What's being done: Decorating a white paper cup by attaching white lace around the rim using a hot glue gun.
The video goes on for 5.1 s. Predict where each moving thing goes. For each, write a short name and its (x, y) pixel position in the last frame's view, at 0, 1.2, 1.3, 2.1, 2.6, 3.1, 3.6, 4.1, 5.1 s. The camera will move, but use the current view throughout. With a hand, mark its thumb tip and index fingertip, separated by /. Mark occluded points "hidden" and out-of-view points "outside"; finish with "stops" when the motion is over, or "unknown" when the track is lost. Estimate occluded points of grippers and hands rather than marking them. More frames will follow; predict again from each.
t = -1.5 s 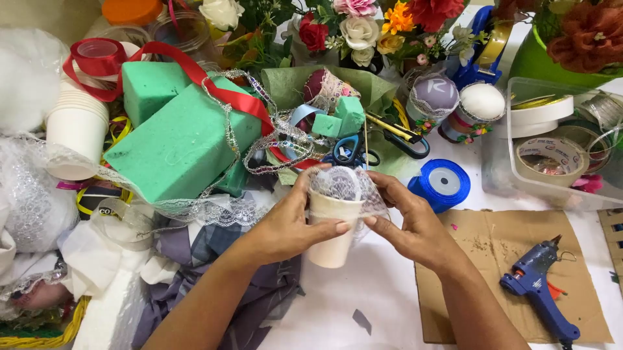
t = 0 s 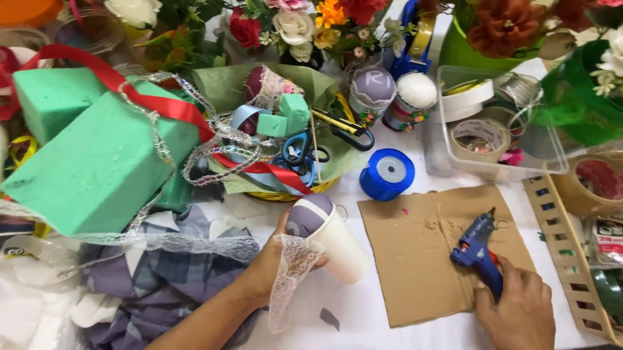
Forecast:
white paper cup with purple fabric ball: (328, 238) (321, 238) (322, 238) (321, 238) (320, 236) (320, 233) (312, 226) (305, 227) (320, 243)
white lace strip: (292, 267) (291, 268) (290, 268) (291, 268) (291, 265) (291, 263) (296, 270) (336, 260) (358, 250)
blue hot glue gun: (479, 252) (388, 266) (386, 266) (383, 262) (453, 249) (466, 246) (439, 261) stops
left hand: (327, 260)/(312, 209) (320, 260)/(302, 206) (320, 260)/(303, 207) (321, 261)/(302, 208) (318, 258)/(298, 203) (319, 254)/(298, 204) (317, 249)/(289, 196) (319, 259)/(291, 195) (330, 265)/(309, 219)
right hand: (484, 291)/(501, 256) (398, 286)/(400, 275) (395, 285)/(399, 275) (395, 280)/(412, 288) (456, 265)/(465, 258) (467, 267)/(482, 242) (298, 302)/(302, 288) (366, 274)/(362, 277) (378, 246)/(379, 258)

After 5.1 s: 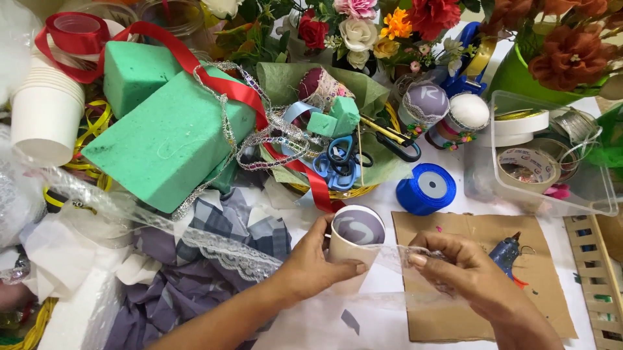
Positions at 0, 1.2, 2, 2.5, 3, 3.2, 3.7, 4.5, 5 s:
white paper cup with purple fabric ball: (354, 244) (345, 242) (342, 246) (342, 247) (341, 247) stops
white lace strip: (391, 257) (388, 249) (381, 254) (380, 259) (378, 255) (376, 255) (373, 256) (372, 250) (372, 247)
left hand: (364, 266)/(345, 219) (355, 244)/(349, 222) (347, 240)/(350, 227) (354, 248)/(351, 226) (350, 246)/(351, 223) (351, 248)/(351, 229) (350, 246)/(350, 227) (351, 246)/(351, 231) (349, 245)/(354, 233)
right hand: (412, 256)/(411, 268) (393, 260)/(384, 264) (382, 258)/(375, 263) (379, 270)/(369, 270) (377, 265)/(371, 269) (375, 264)/(380, 280) (372, 261)/(380, 284) (374, 258)/(371, 272) (376, 256)/(380, 271)

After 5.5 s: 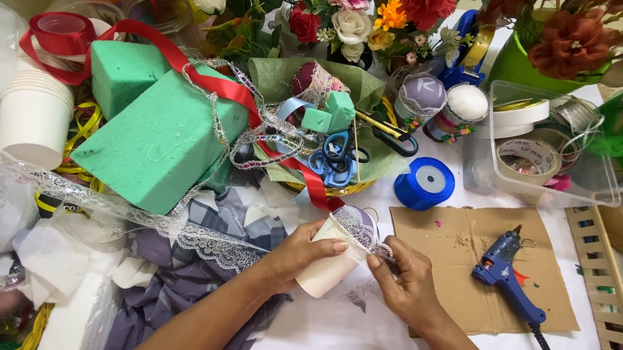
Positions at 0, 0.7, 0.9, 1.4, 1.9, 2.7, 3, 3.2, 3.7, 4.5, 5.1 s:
left hand: (344, 245)/(355, 230) (345, 248)/(354, 223) (343, 251)/(358, 225) (344, 252)/(355, 237) (350, 255)/(353, 227) (345, 261)/(357, 236) (346, 262)/(356, 232) (345, 264)/(355, 231) (347, 262)/(355, 232) (348, 261)/(355, 243) (346, 251)/(349, 229)
right hand: (372, 257)/(390, 273) (374, 255)/(390, 264) (372, 256)/(389, 265) (371, 258)/(384, 258) (365, 256)/(376, 255) (367, 260)/(382, 260) (373, 260)/(387, 264) (377, 254)/(387, 262) (384, 246)/(390, 252) (383, 238)/(385, 245) (385, 253)/(381, 234)

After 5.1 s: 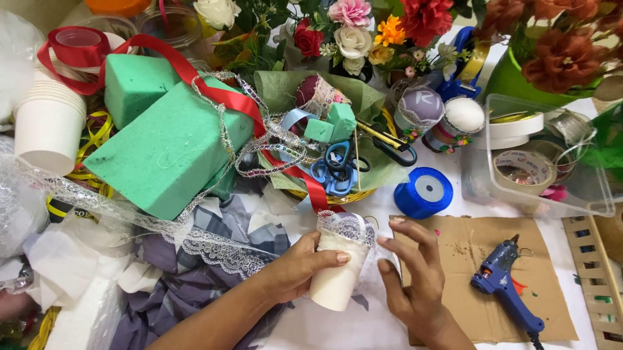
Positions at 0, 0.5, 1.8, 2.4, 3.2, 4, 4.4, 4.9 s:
white paper cup with purple fabric ball: (340, 262) (338, 264) (337, 257) (338, 261) (337, 255) (337, 244) (351, 239) (356, 247)
white lace strip: (368, 243) (374, 251) (368, 245) (370, 255) (374, 252) (387, 255) (362, 274) (325, 267)
thin wooden stick: (357, 161) (355, 140) (351, 248) (352, 246) (396, 187) (373, 168) stops
left hand: (348, 257)/(350, 236) (346, 258)/(351, 238) (347, 250)/(346, 229) (350, 259)/(347, 229) (343, 250)/(346, 229) (336, 244)/(340, 220) (347, 257)/(351, 225) (350, 261)/(356, 238)
right hand: (385, 259)/(382, 241) (360, 152)/(360, 154) (386, 266)/(377, 264) (388, 257)/(380, 257) (414, 211)/(406, 205) (402, 261)/(375, 247) (376, 299)/(368, 257) (438, 314)/(431, 292)

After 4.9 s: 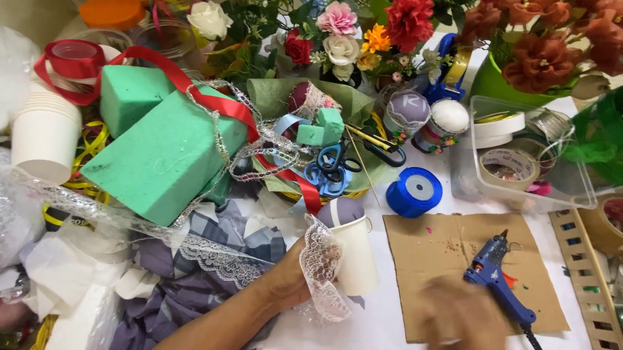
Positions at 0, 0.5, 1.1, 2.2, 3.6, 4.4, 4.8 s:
white paper cup with purple fabric ball: (350, 246) (356, 250) (358, 257) (357, 256) (356, 249) (345, 247) (344, 248)
white lace strip: (320, 267) (325, 269) (334, 275) (335, 273) (338, 271) (384, 257) (377, 252)
blue hot glue gun: (493, 272) (492, 270) (433, 294) (425, 286) (503, 285) stops
left hand: (344, 260)/(350, 238) (345, 258)/(350, 242) (353, 263)/(359, 239) (352, 261)/(358, 239) (349, 256)/(345, 226) (348, 255)/(338, 222) (348, 254)/(337, 220)
right hand: (432, 308)/(424, 288) (495, 300)/(509, 273) (438, 313)/(434, 296) (426, 303)/(440, 308) (464, 299)/(464, 280) (397, 276)/(391, 257) (382, 260)/(391, 270)

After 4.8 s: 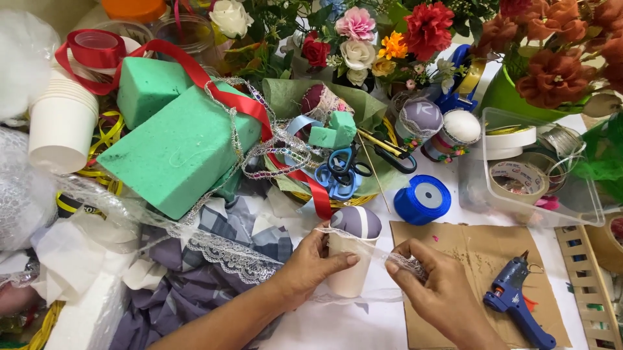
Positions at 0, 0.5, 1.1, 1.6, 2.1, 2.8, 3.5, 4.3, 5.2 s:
white lace strip: (385, 256) (390, 250) (388, 251) (387, 250) (382, 246) (379, 241) (391, 247) (395, 246) (323, 263)
left hand: (356, 256)/(344, 221) (353, 256)/(352, 227) (351, 255)/(353, 228) (351, 255)/(352, 232) (346, 258)/(360, 236) (347, 253)/(357, 237) (343, 252)/(356, 232) (348, 256)/(354, 231) (353, 261)/(366, 232)
right hand: (389, 264)/(397, 274) (387, 260)/(388, 267) (383, 258)/(390, 269) (380, 254)/(394, 271) (376, 253)/(390, 270) (372, 248)/(388, 262) (385, 255)/(390, 251) (398, 257)/(405, 250) (292, 344)/(294, 296)

